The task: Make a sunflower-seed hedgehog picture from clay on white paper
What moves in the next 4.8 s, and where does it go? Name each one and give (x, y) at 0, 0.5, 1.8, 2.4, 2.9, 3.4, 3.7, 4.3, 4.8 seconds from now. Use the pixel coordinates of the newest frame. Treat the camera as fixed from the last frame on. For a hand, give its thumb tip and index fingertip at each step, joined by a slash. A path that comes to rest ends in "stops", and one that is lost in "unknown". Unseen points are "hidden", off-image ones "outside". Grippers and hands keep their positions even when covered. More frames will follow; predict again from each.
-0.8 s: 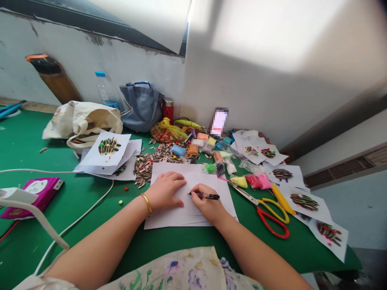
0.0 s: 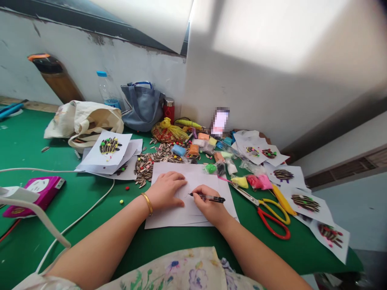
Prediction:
black pen: (207, 197) (203, 200) (212, 194) (206, 194) (209, 192) (210, 193) (212, 193) (206, 194) (212, 189)
right hand: (195, 194)/(192, 195) (191, 198)/(189, 200) (200, 191)/(197, 194) (196, 192)/(193, 191) (199, 191)/(196, 192) (199, 193)/(197, 196) (199, 191)/(197, 194) (196, 191)/(192, 191) (203, 185)/(199, 185)

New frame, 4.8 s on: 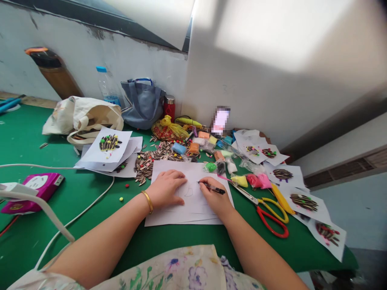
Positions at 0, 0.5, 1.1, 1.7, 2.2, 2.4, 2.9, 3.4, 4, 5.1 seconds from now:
black pen: (212, 188) (219, 188) (223, 193) (213, 200) (218, 197) (222, 194) (225, 192) (226, 192) (217, 199) (216, 200)
right hand: (203, 184)/(199, 183) (211, 186)/(209, 188) (211, 190)/(209, 187) (202, 197)/(198, 196) (208, 195)/(204, 195) (213, 193)/(209, 194) (217, 190)/(213, 191) (215, 187)/(212, 183) (206, 196)/(204, 198) (205, 196)/(204, 198)

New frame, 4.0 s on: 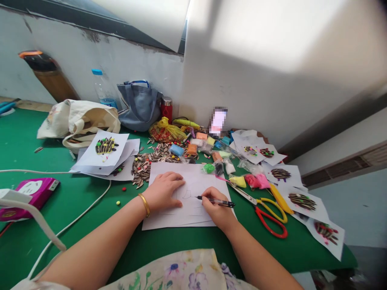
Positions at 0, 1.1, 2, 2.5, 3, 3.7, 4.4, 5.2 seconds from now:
right hand: (204, 198)/(203, 200) (203, 198)/(203, 200) (204, 198)/(204, 202) (205, 197)/(205, 200) (205, 198)/(205, 202) (210, 196)/(210, 199) stops

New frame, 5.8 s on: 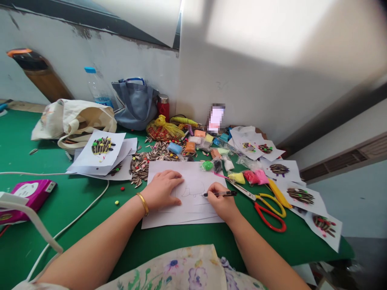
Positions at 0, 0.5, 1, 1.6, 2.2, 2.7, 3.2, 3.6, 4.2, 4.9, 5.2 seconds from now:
black pen: (220, 194) (209, 195) (206, 195) (206, 195) (209, 193) (205, 200) (204, 199) (207, 198) (220, 184) (216, 189) (206, 192)
right hand: (210, 193)/(210, 196) (200, 192)/(195, 189) (197, 192)/(192, 192) (197, 192)/(192, 192) (200, 190)/(195, 189) (195, 198)/(189, 198) (195, 197)/(190, 198) (198, 195)/(193, 195) (211, 180)/(208, 176) (204, 185)/(202, 183) (197, 189)/(192, 188)

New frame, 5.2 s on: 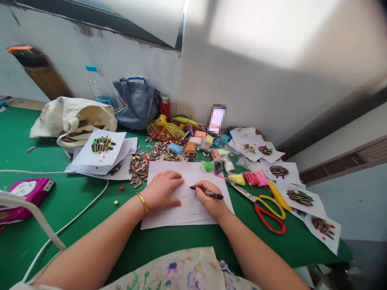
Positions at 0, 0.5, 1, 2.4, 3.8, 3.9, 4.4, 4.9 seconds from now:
right hand: (197, 189)/(193, 189) (197, 190)/(192, 189) (199, 188)/(194, 187) (204, 185)/(200, 184) (200, 189)/(195, 188) (200, 189)/(195, 188) (201, 188)/(197, 187) (204, 186)/(199, 185)

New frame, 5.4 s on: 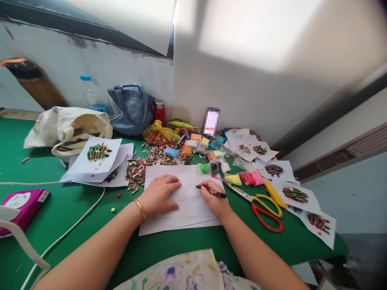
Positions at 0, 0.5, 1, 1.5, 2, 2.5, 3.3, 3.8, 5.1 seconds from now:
black pen: (211, 192) (213, 190) (214, 190) (206, 199) (205, 198) (207, 198) (210, 195) (210, 195) (215, 192)
right hand: (203, 188)/(199, 188) (205, 188)/(201, 187) (206, 188)/(201, 187) (198, 195)/(194, 194) (197, 195)/(192, 195) (198, 194)/(193, 193) (202, 191)/(197, 191) (202, 191)/(197, 191) (207, 189)/(203, 188)

